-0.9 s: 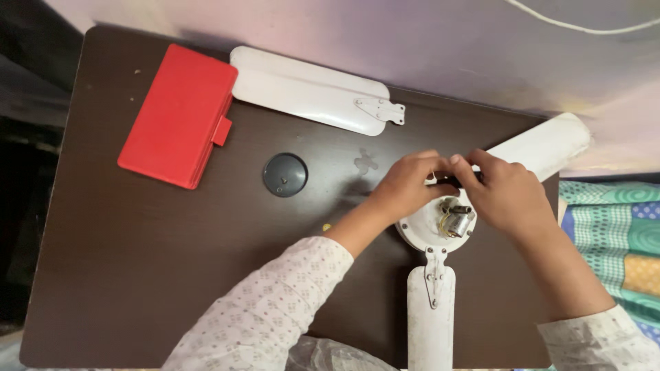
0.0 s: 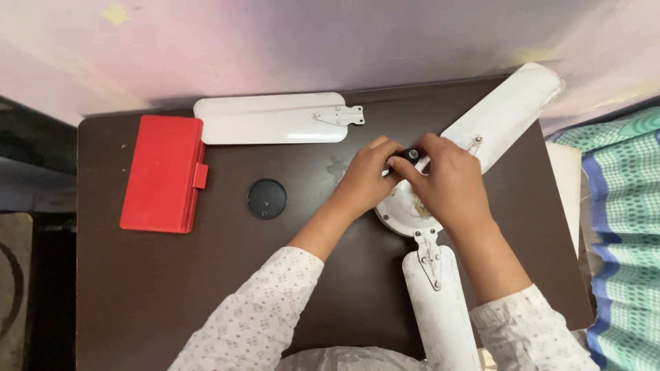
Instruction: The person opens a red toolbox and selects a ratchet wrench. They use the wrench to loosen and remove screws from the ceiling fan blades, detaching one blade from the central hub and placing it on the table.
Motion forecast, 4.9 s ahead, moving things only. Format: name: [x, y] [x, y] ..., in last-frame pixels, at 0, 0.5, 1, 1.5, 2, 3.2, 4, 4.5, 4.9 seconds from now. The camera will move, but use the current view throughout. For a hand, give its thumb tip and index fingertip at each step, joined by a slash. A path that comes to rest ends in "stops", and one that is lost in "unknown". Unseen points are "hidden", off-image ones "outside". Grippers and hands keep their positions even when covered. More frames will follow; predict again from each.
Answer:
right hand: [393, 163]/[412, 146] [398, 170]/[400, 147] [399, 166]/[401, 145] [392, 163]/[408, 149] [393, 162]/[414, 154] [395, 172]/[396, 151] stops

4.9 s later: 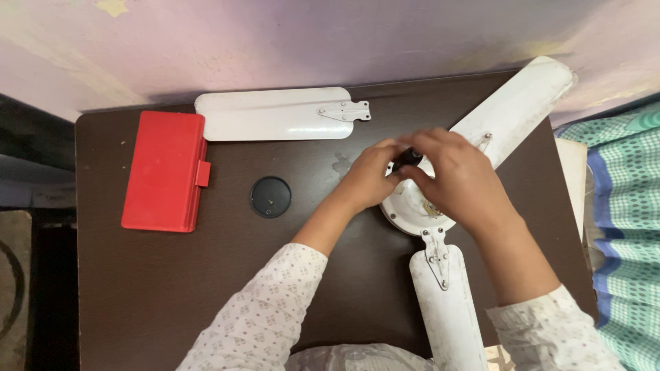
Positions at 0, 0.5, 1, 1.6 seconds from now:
right hand: [406, 167]/[410, 148] [411, 172]/[409, 156] [404, 164]/[425, 158] [402, 164]/[432, 160]

